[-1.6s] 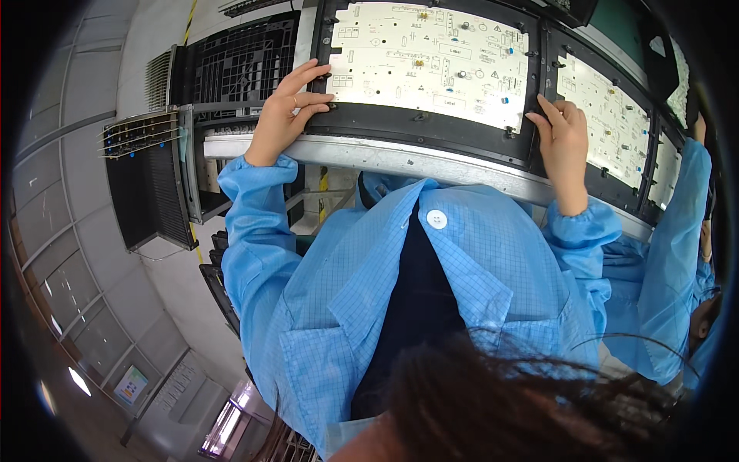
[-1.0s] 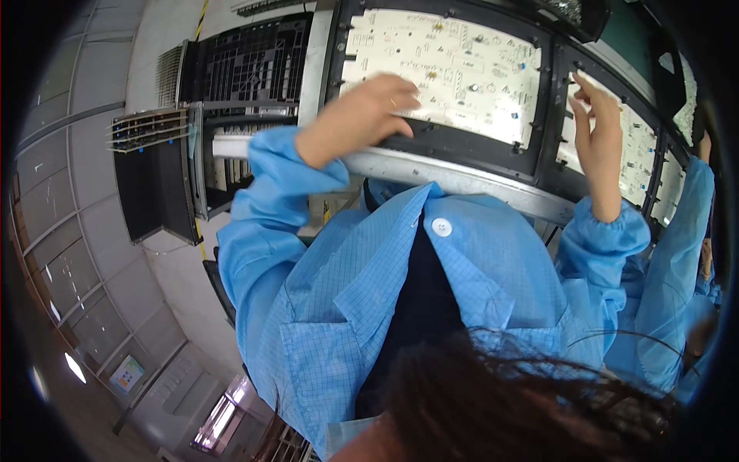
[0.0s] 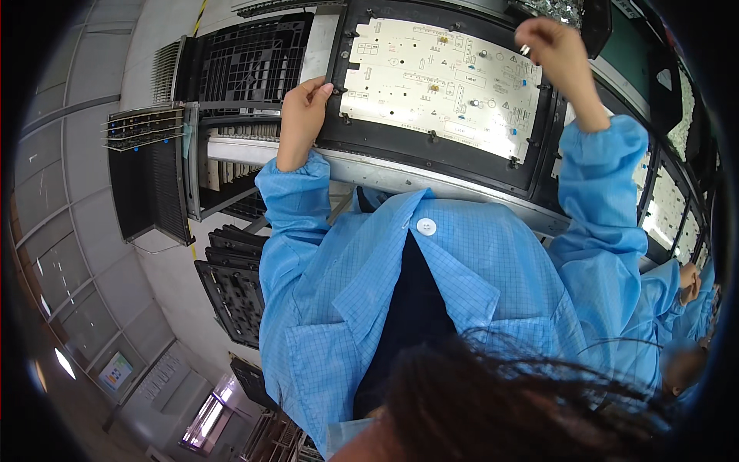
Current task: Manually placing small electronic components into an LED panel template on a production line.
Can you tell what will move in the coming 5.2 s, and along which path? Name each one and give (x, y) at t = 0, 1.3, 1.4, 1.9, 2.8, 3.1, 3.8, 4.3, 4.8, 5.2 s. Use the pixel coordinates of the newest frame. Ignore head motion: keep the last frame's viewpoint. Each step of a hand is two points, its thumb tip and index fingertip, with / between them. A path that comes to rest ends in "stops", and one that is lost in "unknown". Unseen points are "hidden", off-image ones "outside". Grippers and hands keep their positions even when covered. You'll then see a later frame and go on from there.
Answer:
black carrier tray with white circuit board: (439, 83) (454, 88) stops
bunch of small silver components: (525, 49) (550, 165) (551, 165) (557, 155) (531, 57) (533, 58) (527, 89) (556, 89) (538, 67) (539, 64)
left hand: (331, 84)/(328, 78) (513, 53)/(507, 47) (513, 52)/(510, 48) (515, 53)/(512, 54) (505, 66)/(506, 61) (492, 52)/(493, 48) (518, 54)/(516, 53) (513, 56)/(514, 53) (502, 78)/(509, 80) (502, 84)/(510, 84)
right hand: (527, 34)/(525, 32) (556, 162)/(552, 158) (554, 162)/(551, 159) (557, 162)/(555, 153) (533, 62)/(534, 50) (537, 60)/(540, 51) (533, 94)/(533, 91) (564, 90)/(561, 85) (551, 71)/(556, 63) (549, 68)/(552, 63)

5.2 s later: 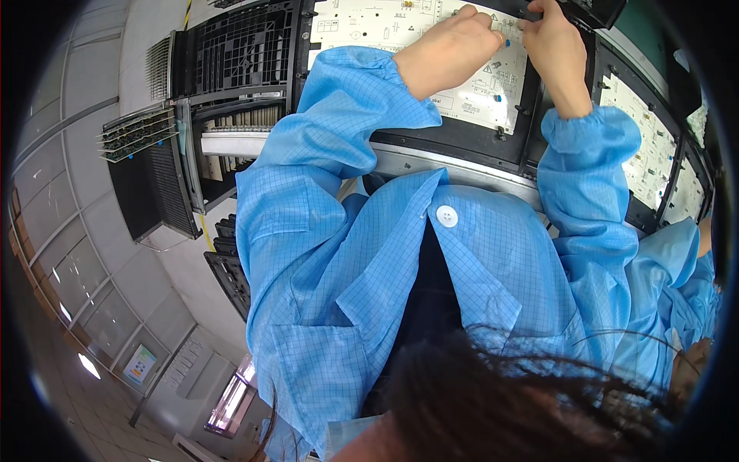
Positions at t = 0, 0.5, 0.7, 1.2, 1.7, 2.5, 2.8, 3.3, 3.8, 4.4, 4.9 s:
bunch of small silver components: (522, 21) (513, 63) (510, 73) (510, 71) hidden hidden hidden hidden hidden hidden hidden
left hand: (480, 46)/(490, 46) (480, 45)/(486, 44) (487, 57)/(487, 55) (489, 62)/(491, 61) (501, 74)/(501, 70) (488, 59)/(492, 55) (480, 62)/(487, 55) (474, 63)/(479, 55) (494, 65)/(497, 65) (511, 83)/(510, 77) (527, 90)/(530, 77)
right hand: (534, 24)/(538, 19) (518, 66)/(518, 59) (518, 73)/(517, 67) (523, 75)/(517, 67) (540, 39)/(539, 32) outside (545, 33)/(543, 31) (531, 80)/(532, 72) (531, 78)/(532, 66) (558, 104)/(563, 95) (563, 119)/(568, 108)

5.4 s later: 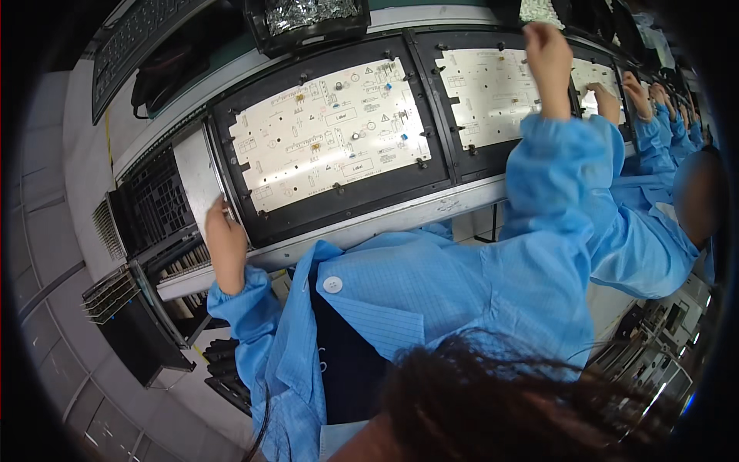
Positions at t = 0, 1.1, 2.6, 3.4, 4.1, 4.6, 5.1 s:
left hand: (225, 219)/(218, 193) (231, 217)/(226, 187) (234, 208)/(233, 192) (228, 209)/(229, 195) stops
right hand: (519, 30)/(523, 27) (433, 101)/(429, 97) (351, 95)/(350, 85) (439, 109)/(440, 103) (427, 109)/(428, 99) (536, 18)/(538, 15) (549, 11)/(545, 11)

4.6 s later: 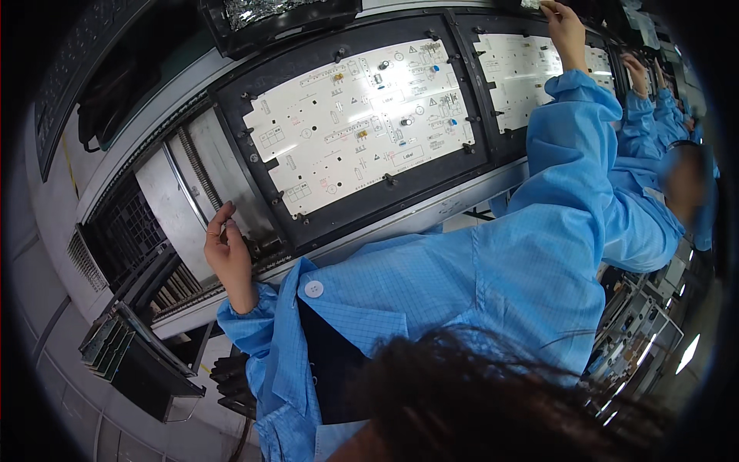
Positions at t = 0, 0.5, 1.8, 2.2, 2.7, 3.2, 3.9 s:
black carrier tray with cutouts: hidden hidden hidden hidden hidden (268, 423) (299, 416)
left hand: (229, 222)/(227, 205) (229, 224)/(228, 207) (235, 227)/(234, 213) (234, 229)/(234, 214) (235, 227)/(235, 210) (211, 347)/(196, 345) (334, 427)/(342, 413)
right hand: (547, 9)/(549, 6) (566, 7)/(561, 6) (414, 132)/(418, 124) (415, 129)/(420, 122) (414, 129)/(415, 118) (299, 238)/(276, 241) (273, 385)/(255, 385)

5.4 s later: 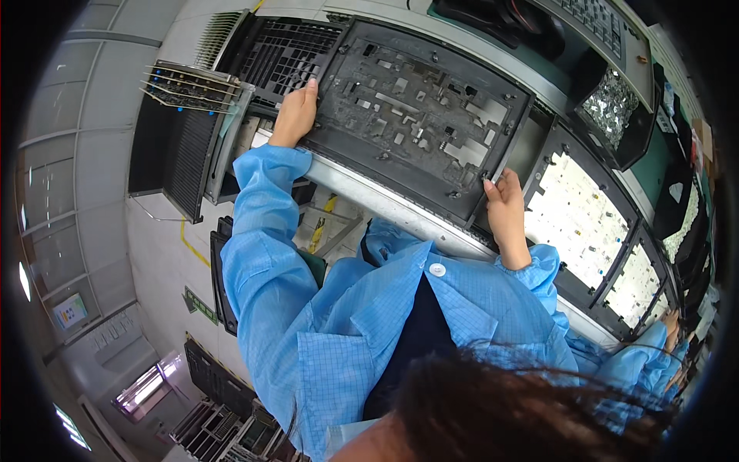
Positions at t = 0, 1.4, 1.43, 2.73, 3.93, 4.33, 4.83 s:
black carrier tray with cutouts: (416, 115) (448, 131) (448, 131) (448, 131) (448, 131) (448, 131) (453, 127)
white printed circuit board: hidden (246, 88) (266, 90) (449, 124) (442, 126) (442, 126) (451, 125)
left hand: (313, 78)/(315, 100) (169, 221)/(151, 215) (167, 202)/(144, 194) (406, 91)/(425, 66) (390, 64)/(392, 56) (378, 90)/(389, 78) (372, 118)/(375, 109)
right hand: (484, 184)/(495, 172) (272, 17)/(276, 13) (320, 10)/(321, 8) (539, 156)/(535, 139) (483, 77)/(480, 71) (483, 99)/(474, 85) (433, 164)/(441, 166)

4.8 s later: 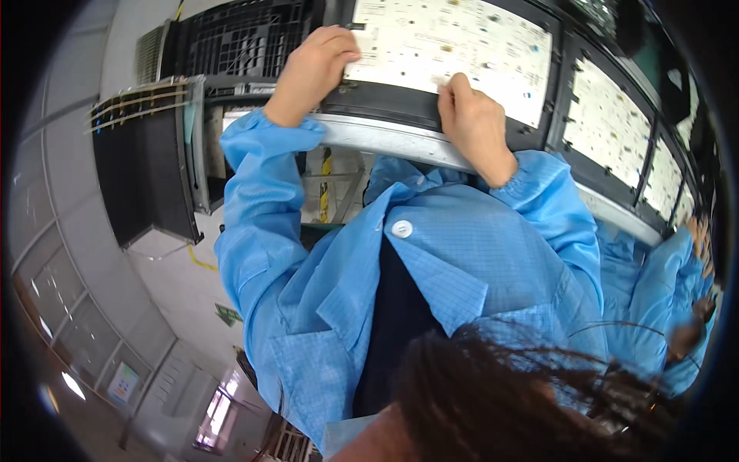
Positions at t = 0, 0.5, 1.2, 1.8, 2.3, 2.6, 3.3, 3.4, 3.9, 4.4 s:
black carrier tray with cutouts: (450, 46) (454, 47) (467, 58) stops
white printed circuit board: (450, 44) (456, 45) (467, 55) stops
few small silver components: hidden hidden hidden hidden outside outside (554, 49) (565, 62) hidden hidden
left hand: (356, 60)/(356, 49) (344, 75)/(353, 71) (458, 128)/(430, 77) (448, 106)/(430, 76) (440, 99)/(432, 83) (430, 98)/(424, 83) (501, 55)/(503, 44) (507, 51)/(508, 41) (511, 52)/(509, 45) (508, 39)/(499, 33)
right hand: (445, 92)/(455, 92) (525, 116)/(534, 121) (566, 78)/(562, 60) outside outside outside (555, 43)/(553, 44) (571, 60)/(568, 59) (585, 111)/(584, 109) (584, 107)/(582, 108)

